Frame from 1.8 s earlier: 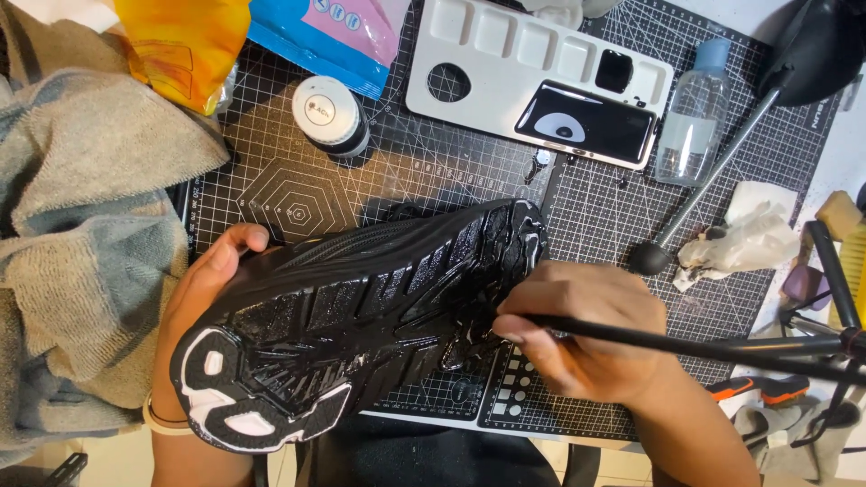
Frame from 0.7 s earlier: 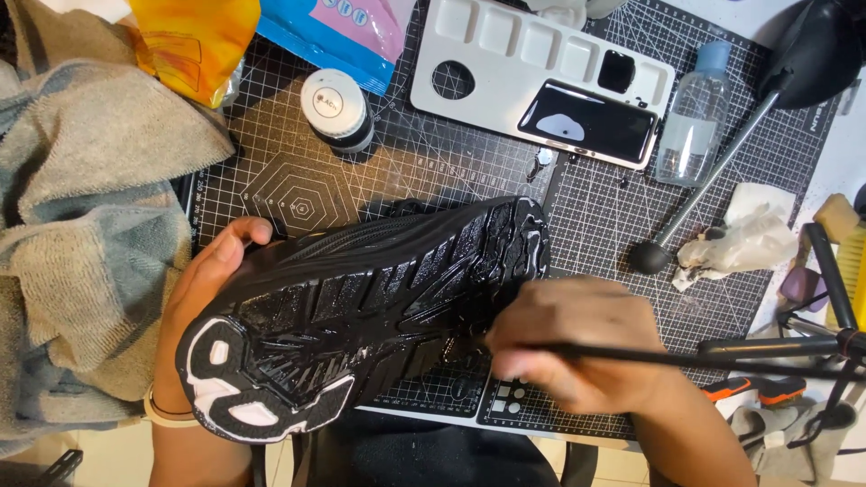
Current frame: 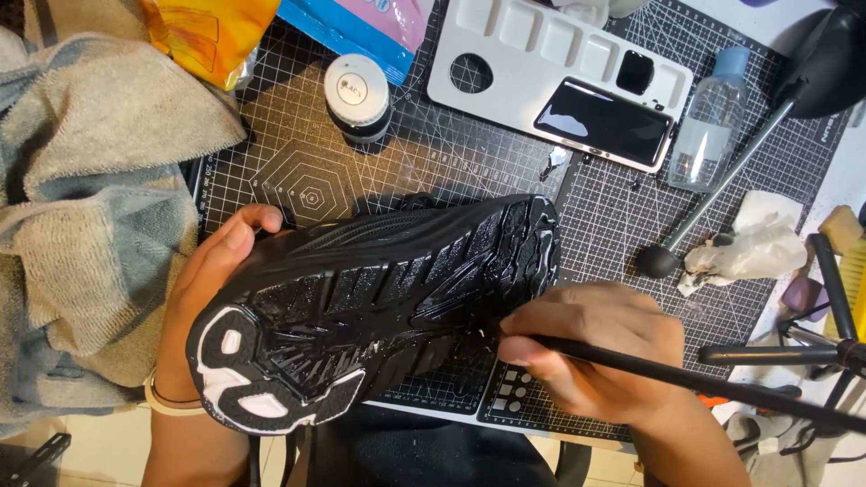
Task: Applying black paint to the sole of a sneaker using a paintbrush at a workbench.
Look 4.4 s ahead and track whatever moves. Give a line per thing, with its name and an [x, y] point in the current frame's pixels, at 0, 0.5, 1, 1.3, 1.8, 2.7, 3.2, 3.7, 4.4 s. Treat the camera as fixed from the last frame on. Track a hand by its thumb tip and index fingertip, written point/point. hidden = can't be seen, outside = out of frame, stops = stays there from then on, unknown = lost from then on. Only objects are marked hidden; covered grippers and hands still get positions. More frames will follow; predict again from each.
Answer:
long black paintbrush with gold ferrule: [663, 372] [651, 404] [674, 340] [691, 316] [805, 160] [754, 337] [701, 329] [701, 380] [690, 348]
right hand: [512, 348]/[507, 332] [503, 359]/[507, 342] [540, 293]/[539, 287] [549, 293]/[542, 295] [747, 141]/[713, 143] [623, 328]/[600, 325] [565, 296]/[555, 304] [562, 345]/[535, 340] [567, 306]/[540, 314]

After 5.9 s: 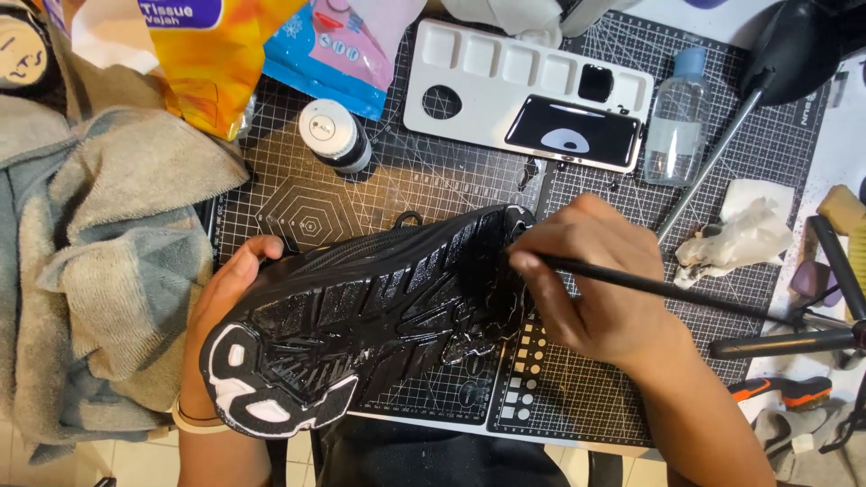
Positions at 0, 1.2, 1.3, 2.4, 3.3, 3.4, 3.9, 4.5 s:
long black paintbrush with gold ferrule: [643, 285] [653, 287] [651, 285] [654, 293] [635, 271] [614, 279] [623, 331] [614, 434]
right hand: [521, 251]/[522, 268] [512, 271]/[522, 271] [511, 269]/[522, 273] [511, 273]/[523, 275] [489, 307]/[499, 294] [492, 329]/[494, 316] [530, 298]/[516, 311] [486, 405]/[487, 395]

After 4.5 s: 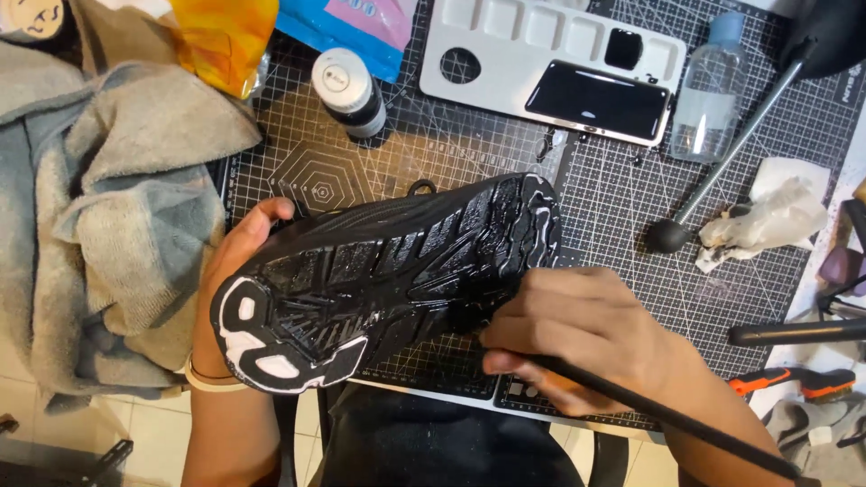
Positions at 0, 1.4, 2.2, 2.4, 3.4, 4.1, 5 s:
long black paintbrush with gold ferrule: [629, 399] [553, 406] [582, 379] [553, 398] [530, 389] [505, 405] [553, 366]
right hand: [494, 367]/[495, 359] [467, 374]/[471, 356] [474, 361]/[474, 346] [465, 361]/[462, 343] [454, 352]/[454, 335] [443, 366]/[449, 355] [465, 341]/[465, 332]

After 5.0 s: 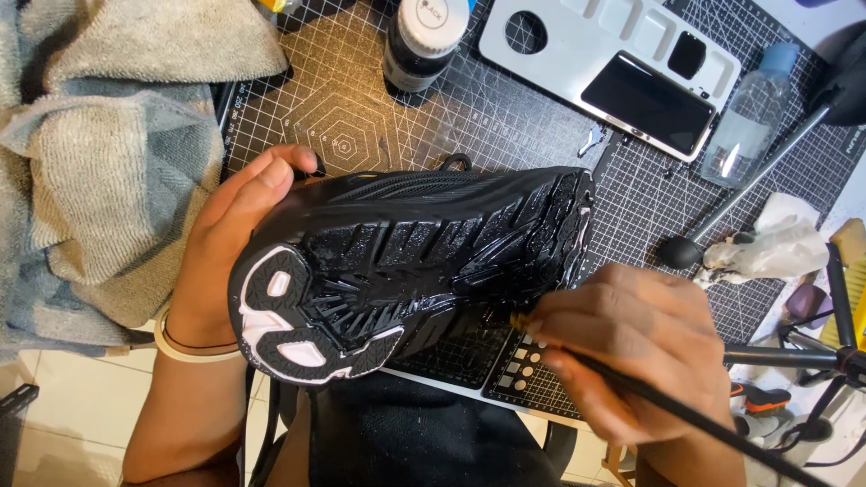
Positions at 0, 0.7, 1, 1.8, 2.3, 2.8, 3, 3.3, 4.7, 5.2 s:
black sneaker: [409, 268] [407, 267] [405, 265] [403, 265] [402, 263] [403, 266] [404, 268] [404, 268] [411, 261] [434, 271]
long black paintbrush with gold ferrule: [656, 398] [707, 350] [707, 360] [711, 369] [705, 389] [695, 394] [689, 383] [699, 349] [779, 414] outside
left hand: [286, 168]/[314, 170] [285, 169]/[316, 170] [284, 164]/[315, 166] [285, 173]/[315, 172] [290, 175]/[320, 173] [284, 168]/[315, 167] [283, 168]/[312, 167] [282, 166]/[313, 168] [288, 172]/[315, 169] [357, 199]/[380, 207]
right hand: [551, 356]/[536, 341] [581, 305]/[577, 310] [555, 318]/[572, 322] [554, 332]/[564, 318] [564, 333]/[563, 313] [567, 338]/[554, 316] [562, 339]/[543, 316] [574, 327]/[546, 312] [589, 373]/[573, 365] [803, 384]/[768, 347]

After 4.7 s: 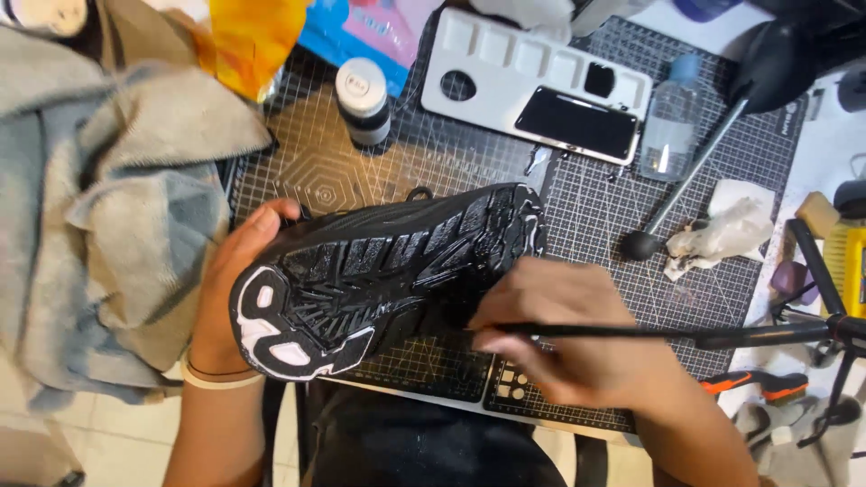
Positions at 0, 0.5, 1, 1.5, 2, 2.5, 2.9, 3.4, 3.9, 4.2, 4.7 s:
black sneaker: [383, 277] [399, 280] [396, 285] [403, 293] stops
long black paintbrush with gold ferrule: [643, 333] [798, 388] [745, 367] [666, 350] [638, 359] [649, 358] [650, 358] [647, 356] [642, 358] [633, 362] [639, 367]
left hand: [273, 216]/[295, 212] [322, 227]/[343, 231] [286, 223]/[307, 235] [287, 230]/[307, 247] [291, 235]/[312, 256] [295, 228]/[313, 253] stops
right hand: [495, 324]/[494, 327] [723, 329]/[694, 304] [705, 308]/[684, 293] [643, 337]/[609, 319] [580, 322]/[558, 305] [585, 314]/[563, 306] [583, 311]/[561, 299] [582, 311]/[559, 297] [580, 311]/[558, 299] [567, 310]/[552, 294] [570, 315]/[553, 303]

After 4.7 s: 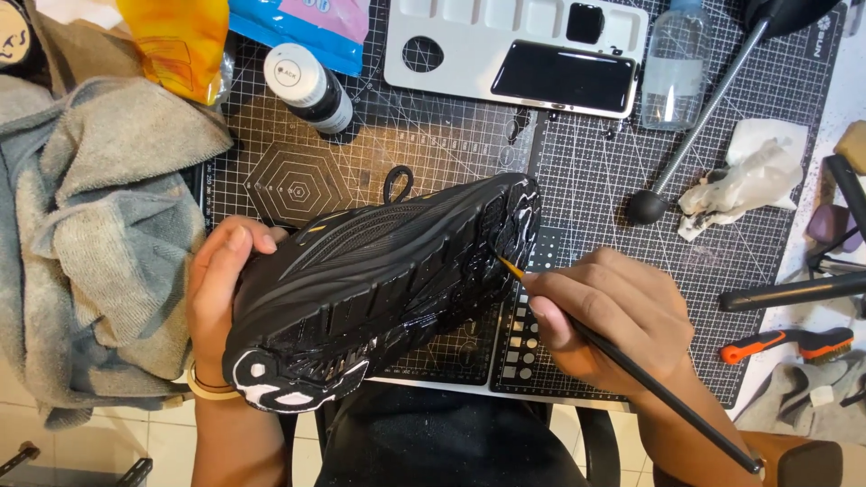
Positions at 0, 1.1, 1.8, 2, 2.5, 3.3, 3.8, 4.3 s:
black sneaker: [379, 288] [377, 309] [449, 277] [486, 270] [557, 286] [636, 286] [685, 299] [714, 317]
long black paintbrush with gold ferrule: [620, 358] [771, 226] [735, 6] [741, 5] outside hidden hidden hidden
left hand: [250, 234]/[278, 256] [196, 352]/[253, 226] [298, 122]/[356, 101] [389, 22]/[435, 65] unknown
right hand: [540, 305]/[525, 290] [765, 188]/[752, 187] outside/[667, 16] outside/[663, 19] outside outside unknown

